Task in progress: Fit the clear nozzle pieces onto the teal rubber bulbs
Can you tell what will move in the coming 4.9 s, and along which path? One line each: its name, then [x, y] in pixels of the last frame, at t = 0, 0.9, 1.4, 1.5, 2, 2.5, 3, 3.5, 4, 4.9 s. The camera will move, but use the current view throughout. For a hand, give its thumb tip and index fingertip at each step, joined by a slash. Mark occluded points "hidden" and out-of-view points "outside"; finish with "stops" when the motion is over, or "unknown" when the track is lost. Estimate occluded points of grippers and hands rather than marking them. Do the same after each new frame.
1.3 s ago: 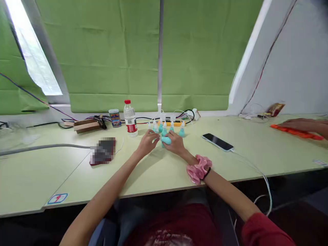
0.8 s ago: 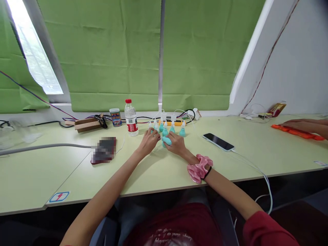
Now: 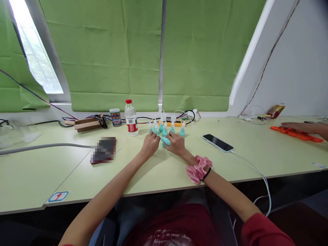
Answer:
teal rubber bulb: [166, 141] [167, 142] [167, 143] [167, 142] [173, 137] [171, 140] [161, 147] [173, 137] [175, 138] [175, 142]
clear nozzle piece: [161, 138] [160, 140] [160, 141] [160, 141] [164, 136] [162, 137] [155, 142] [149, 133] [146, 144] [149, 145]
left hand: [160, 138]/[160, 143] [158, 140]/[159, 143] [158, 141]/[159, 145] [158, 139]/[159, 142] [157, 140]/[157, 141] [154, 140]/[157, 141] [157, 134]/[154, 145] [150, 129]/[148, 139] [146, 139]/[145, 137] [146, 141]/[145, 139]
right hand: [166, 141]/[166, 139] [166, 143]/[165, 140] [164, 145]/[165, 142] [164, 144]/[165, 141] [167, 139]/[170, 138] [165, 142]/[167, 140] [156, 148]/[157, 147] [166, 136]/[168, 134] [172, 134]/[172, 138] [179, 130]/[178, 127]

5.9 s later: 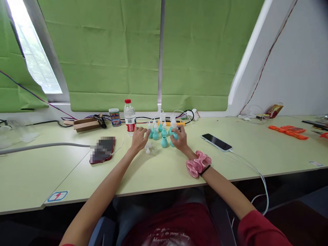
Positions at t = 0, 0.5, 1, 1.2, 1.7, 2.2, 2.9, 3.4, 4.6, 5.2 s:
teal rubber bulb: [175, 135] [163, 143] [163, 143] [165, 141] stops
clear nozzle piece: [174, 124] [158, 138] [159, 137] [162, 133] [162, 134] [159, 137] [161, 136] [160, 137] [161, 137] [163, 138]
left hand: [149, 130]/[150, 133] [156, 134]/[154, 140] [155, 135]/[155, 136] [155, 140]/[156, 136] [153, 141]/[157, 139] [159, 137]/[158, 141] [161, 138]/[160, 143] stops
right hand: [173, 135]/[171, 132] [162, 147]/[158, 145] [162, 146]/[159, 144] [165, 143]/[162, 139] [164, 143]/[161, 140] [162, 146]/[161, 136] [164, 144]/[162, 139] [164, 144]/[162, 139] [162, 143]/[163, 138] [162, 142]/[164, 137]

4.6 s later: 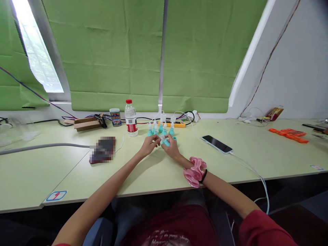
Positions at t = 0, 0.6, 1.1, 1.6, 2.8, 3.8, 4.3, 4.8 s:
teal rubber bulb: [166, 142] [167, 142] [166, 145] [168, 144] [161, 148] [189, 131] [178, 140] [179, 140]
clear nozzle piece: [162, 138] [163, 139] [162, 137] [164, 136] [157, 144] stops
left hand: [162, 139]/[161, 143] [162, 138]/[161, 142] [160, 137]/[159, 141] [157, 143]/[155, 145] [161, 141]/[154, 149] [154, 137]/[148, 141] [147, 132]/[143, 134] [142, 136]/[138, 138]
right hand: [163, 144]/[163, 139] [163, 143]/[165, 137] [165, 143]/[163, 139] [167, 141]/[165, 137] [155, 152]/[157, 153] [190, 125]/[189, 127] [178, 133]/[179, 133] [177, 134]/[178, 134]

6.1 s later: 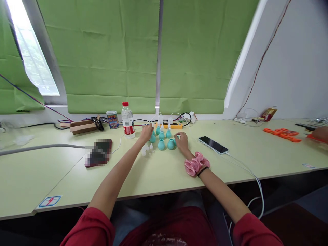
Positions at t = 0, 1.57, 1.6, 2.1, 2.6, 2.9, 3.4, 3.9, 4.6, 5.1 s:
teal rubber bulb: [149, 135] [162, 144] [163, 143] [164, 142] [161, 147] [161, 147] [160, 147] [159, 149] [162, 144] [163, 142]
teal rubber bulb: [153, 138] [160, 153] [160, 152] [161, 151] [157, 148] hidden hidden hidden [158, 145] [158, 148]
left hand: [155, 129]/[153, 127] [149, 131]/[148, 141] [149, 131]/[148, 141] [145, 141]/[144, 140] [151, 138]/[154, 138] [155, 142]/[158, 140] [155, 144]/[157, 145] [153, 143]/[155, 144] [148, 136]/[147, 138] [151, 139]/[154, 136]
right hand: [176, 136]/[176, 136] [158, 151]/[157, 145] [159, 149]/[157, 144] [161, 144]/[158, 142] [163, 149]/[162, 147] [157, 151]/[158, 148] [159, 151]/[160, 147] [160, 152]/[159, 147] [157, 147]/[160, 147] [158, 146]/[158, 143]

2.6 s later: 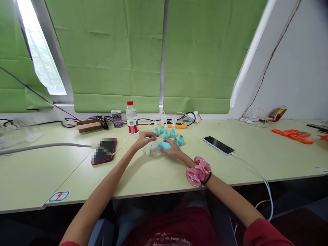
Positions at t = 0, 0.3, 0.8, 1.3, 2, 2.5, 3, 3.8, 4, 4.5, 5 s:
teal rubber bulb: [166, 146] [166, 145] [164, 146] [163, 147] [166, 143] [168, 141] [171, 142] [171, 141] [171, 141] [170, 142] [168, 141]
teal rubber bulb: [161, 146] hidden hidden hidden [162, 143] [162, 146] [167, 144] [168, 144] [168, 143] [166, 145] [163, 146]
left hand: [156, 137]/[159, 136] [159, 141]/[162, 139] [160, 142]/[161, 144] [157, 141]/[159, 143] [153, 135]/[152, 136] [156, 137]/[159, 135] [158, 139]/[160, 139] [159, 137]/[160, 139] [159, 137]/[160, 138] [159, 137]/[161, 137] [160, 137]/[159, 138]
right hand: [168, 147]/[166, 146] [162, 149]/[163, 146] [163, 150]/[164, 146] [164, 151]/[163, 146] [162, 146]/[165, 145] [163, 144]/[163, 141] [169, 139]/[162, 140] [169, 138]/[165, 138] [169, 138]/[164, 137] [168, 139]/[163, 139] [164, 146]/[162, 141]

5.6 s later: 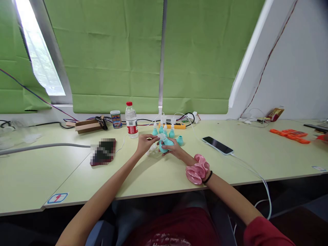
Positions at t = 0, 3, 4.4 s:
left hand: [160, 139]/[159, 138] [157, 141]/[157, 143] [151, 133]/[152, 135]

